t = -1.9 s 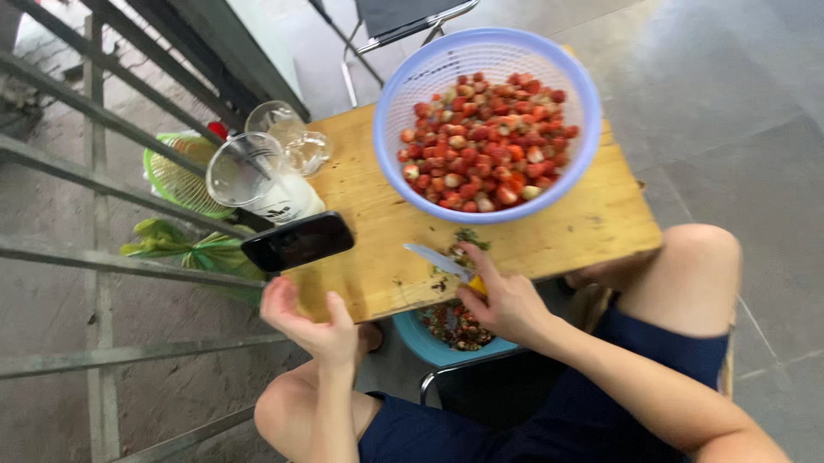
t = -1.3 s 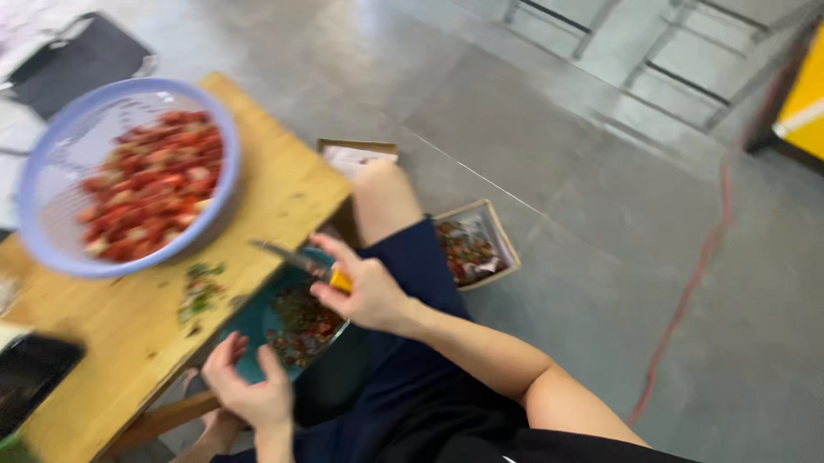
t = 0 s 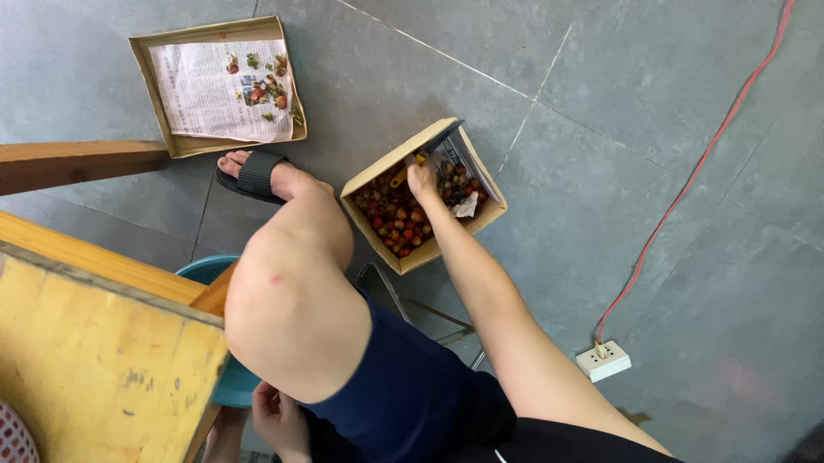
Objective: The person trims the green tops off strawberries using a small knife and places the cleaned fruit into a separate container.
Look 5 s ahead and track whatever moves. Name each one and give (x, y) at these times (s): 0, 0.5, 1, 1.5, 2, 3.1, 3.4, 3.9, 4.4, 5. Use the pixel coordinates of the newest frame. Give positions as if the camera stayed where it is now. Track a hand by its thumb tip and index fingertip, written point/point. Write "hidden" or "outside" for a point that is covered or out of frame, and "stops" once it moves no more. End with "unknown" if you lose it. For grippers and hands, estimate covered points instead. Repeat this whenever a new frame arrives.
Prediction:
small knife with yellow handle: (420, 159) (386, 174) (363, 189) (355, 191) (357, 188) hidden hidden hidden hidden outside
lavender plastic colander of strawberries: (6, 440) (6, 440) (6, 440) (6, 440) (6, 440) (6, 440) (6, 440) outside outside outside
left hand: (281, 383)/(278, 382) (287, 376)/(283, 373) (285, 375)/(286, 368) (283, 371)/(284, 365) (283, 370)/(284, 363) (248, 424)/(253, 414) outside outside outside outside
right hand: (409, 153)/(418, 146) (374, 169)/(401, 159) (350, 202)/(364, 180) (361, 199)/(361, 182) (357, 197)/(362, 175) (233, 287)/(245, 285) (242, 285)/(247, 281) (378, 306)/(372, 295) (444, 231)/(440, 214) outside

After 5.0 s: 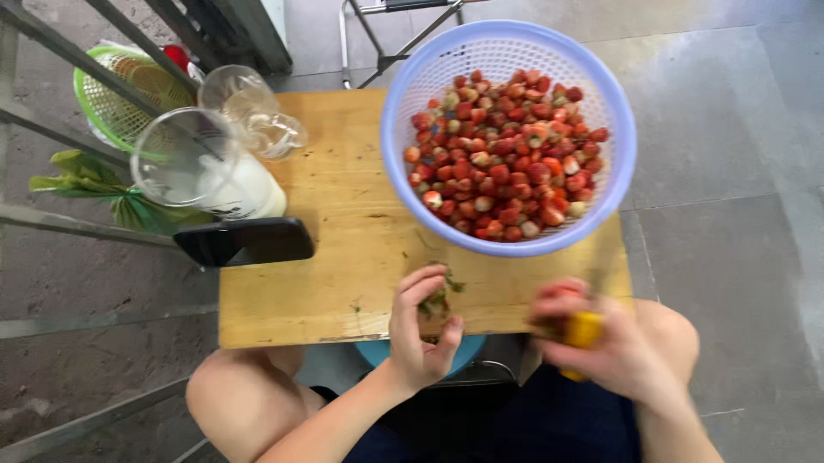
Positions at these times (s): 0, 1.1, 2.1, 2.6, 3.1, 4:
small knife with yellow handle: (590, 313) (457, 294) (456, 284) (420, 316) (422, 301) (428, 274)
handful of untrimmed strawberries: (556, 306) (430, 249) stops
small pale strawberry: hidden hidden (391, 280) (400, 294) stops
left hand: (456, 317)/(442, 282) (407, 273)/(405, 267) (394, 298)/(385, 269) (406, 305)/(396, 286) (399, 306)/(393, 285) (389, 303)/(397, 282)
right hand: (545, 347)/(536, 316) (449, 275)/(429, 257) (458, 302)/(449, 269) (436, 323)/(416, 283) (432, 316)/(412, 281) (449, 297)/(431, 265)

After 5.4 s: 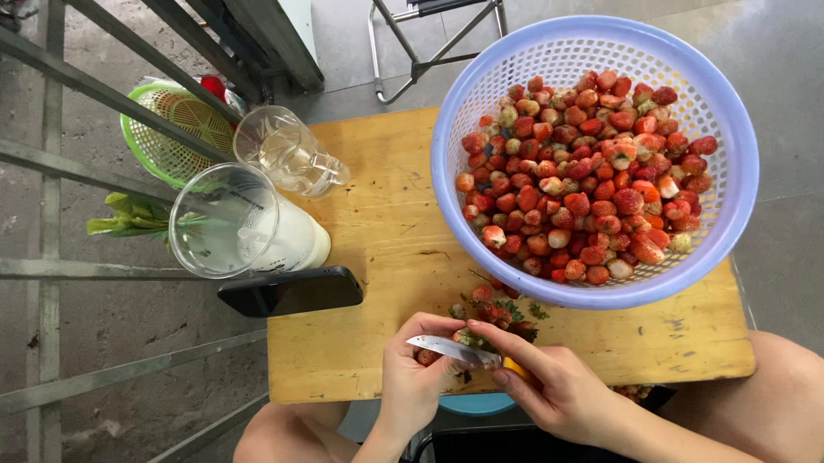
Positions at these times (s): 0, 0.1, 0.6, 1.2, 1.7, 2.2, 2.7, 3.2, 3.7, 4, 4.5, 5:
small knife with yellow handle: (487, 359) (489, 358) (488, 361) (488, 344) (493, 356) (495, 338) (504, 329) (538, 337) (519, 361) (541, 348) (539, 355) (508, 379)
small whitish-pink strawberry: (465, 338) (464, 338) (458, 338) (459, 339) (461, 337) (469, 344) (459, 341) (428, 346) (401, 376) (441, 371) (457, 383) (449, 374)
small red-and-white strawberry: hidden hidden hidden hidden hidden hidden hidden (519, 365) (515, 364) (513, 362) (491, 366) (474, 359)
left hand: (469, 344)/(461, 328) (467, 343)/(459, 329) (465, 350)/(457, 331) (467, 350)/(460, 333) (469, 345)/(462, 332) (468, 353)/(473, 334) (455, 349)/(463, 330) (414, 336)/(432, 331) (404, 337)/(414, 342) (469, 369)/(466, 349) (486, 377)/(496, 346) (472, 378)/(483, 337)
right hand: (498, 375)/(474, 322) (497, 377)/(474, 324) (499, 374)/(471, 327) (507, 358)/(474, 329) (502, 371)/(474, 325) (514, 352)/(489, 322) (528, 354)/(516, 311) (535, 356)/(535, 341) (523, 375)/(523, 358) (501, 378)/(518, 362) (506, 387)/(505, 346) (518, 394)/(486, 338)

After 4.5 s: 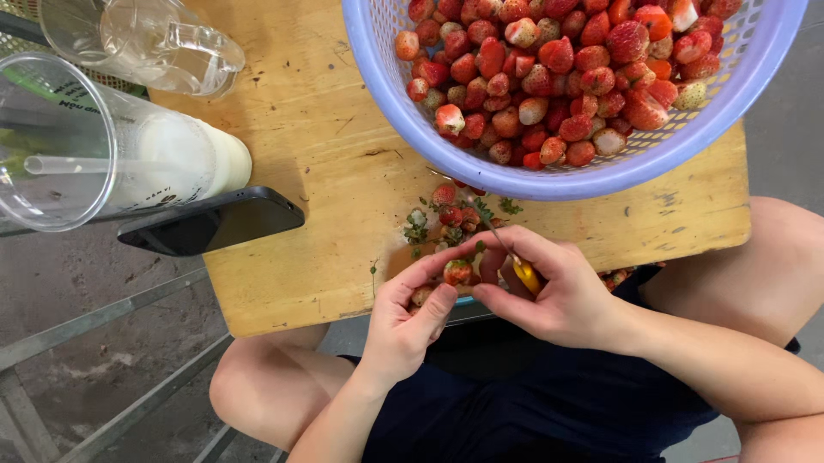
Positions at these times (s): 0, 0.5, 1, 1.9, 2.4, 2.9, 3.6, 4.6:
small knife with yellow handle: (511, 255) (475, 288) (467, 274) (465, 267) (462, 272) (472, 247) (459, 277) (472, 250)
small whitish-pink strawberry: (422, 296) (412, 288) (401, 280) (394, 280) (402, 285) (402, 289) (397, 284) (388, 279)
small red-and-white strawberry: (458, 273) (440, 267) (431, 257) (427, 251) (433, 256) (435, 264) (424, 254) (399, 251)
left hand: (452, 286)/(464, 249) (439, 287)/(449, 241) (437, 268)/(429, 247) (427, 267)/(421, 244) (437, 272)/(424, 249) (435, 272)/(430, 250) (421, 270)/(426, 243) (389, 261)/(419, 232)
right hand: (475, 294)/(472, 250) (487, 302)/(448, 244) (484, 290)/(443, 251) (484, 288)/(451, 237) (474, 289)/(447, 247) (492, 260)/(467, 221) (472, 294)/(440, 251) (488, 263)/(465, 225)

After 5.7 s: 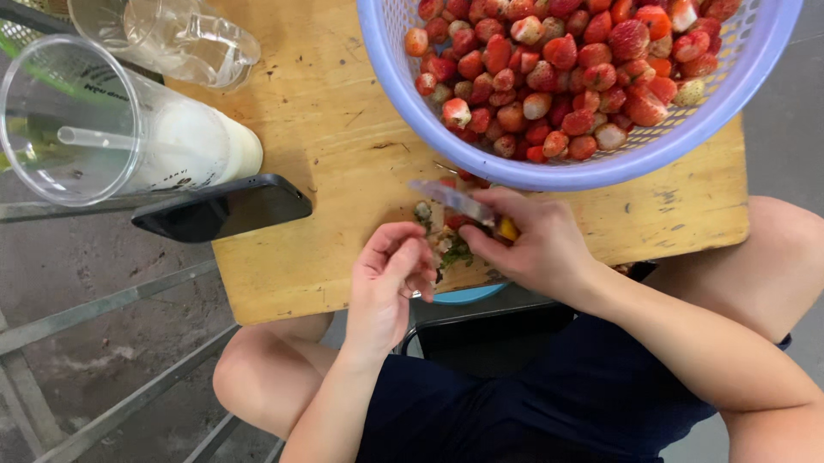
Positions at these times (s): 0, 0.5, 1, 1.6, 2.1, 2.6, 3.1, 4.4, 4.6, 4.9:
small knife with yellow handle: (484, 215) (498, 226) (486, 235) (451, 260) (456, 253) (461, 220) (470, 244) (474, 222) (470, 232) (479, 227)
small whitish-pink strawberry: hidden (406, 268) (398, 265) (391, 260) (394, 260) (395, 263) (394, 260) hidden hidden hidden
bright red strawberry: (457, 220) (438, 247) (435, 245) (422, 239) (418, 246) (428, 247) (424, 238) (422, 246) (404, 243) (402, 246)
left hand: (418, 246)/(423, 231) (434, 261)/(436, 233) (426, 254)/(428, 223) (423, 251)/(419, 225) (434, 256)/(422, 232) (432, 256)/(427, 233) (423, 252)/(420, 225) (417, 251)/(419, 223) (389, 246)/(408, 222) (384, 250)/(407, 234)
right hand: (464, 229)/(470, 206) (464, 247)/(462, 236) (472, 252)/(469, 229) (478, 273)/(440, 226) (484, 267)/(448, 233) (487, 248)/(459, 211) (483, 261)/(465, 216) (488, 239)/(470, 206) (481, 243)/(464, 209) (491, 243)/(477, 216)

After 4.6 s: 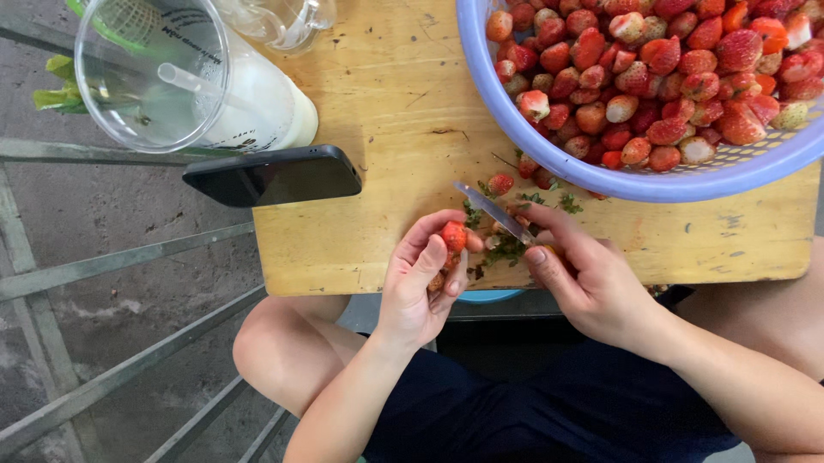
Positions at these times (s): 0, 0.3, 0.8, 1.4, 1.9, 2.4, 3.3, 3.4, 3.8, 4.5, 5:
small knife with yellow handle: (523, 234) (533, 230) (556, 227) (558, 219) (552, 221) (522, 255) (501, 255) (503, 252) (522, 246) (523, 217) (543, 224)
bright red strawberry: (453, 237) (451, 239) (458, 248) (419, 244) (440, 257) (475, 270) (455, 256) (454, 256) (450, 256) hidden hidden
small pinkish strawberry: hidden hidden hidden hidden hidden (499, 245) (480, 242) (477, 241) (471, 240) (474, 235) (440, 227)
left hand: (441, 237)/(461, 216) (435, 241)/(456, 227) (465, 264)/(447, 242) (404, 233)/(440, 244) (443, 227)/(467, 237) (504, 262)/(498, 234) (482, 248)/(481, 221) (480, 245)/(481, 218) (472, 247)/(463, 226) (471, 238)/(471, 204) (433, 240)/(439, 197)
right hand: (534, 246)/(519, 210) (544, 248)/(531, 218) (559, 253)/(555, 217) (557, 235)/(560, 207) (533, 236)/(542, 202) (518, 264)/(516, 235) (510, 264)/(479, 227) (515, 264)/(485, 229) (533, 268)/(519, 210) (536, 236)/(524, 201) (539, 242)/(530, 196)

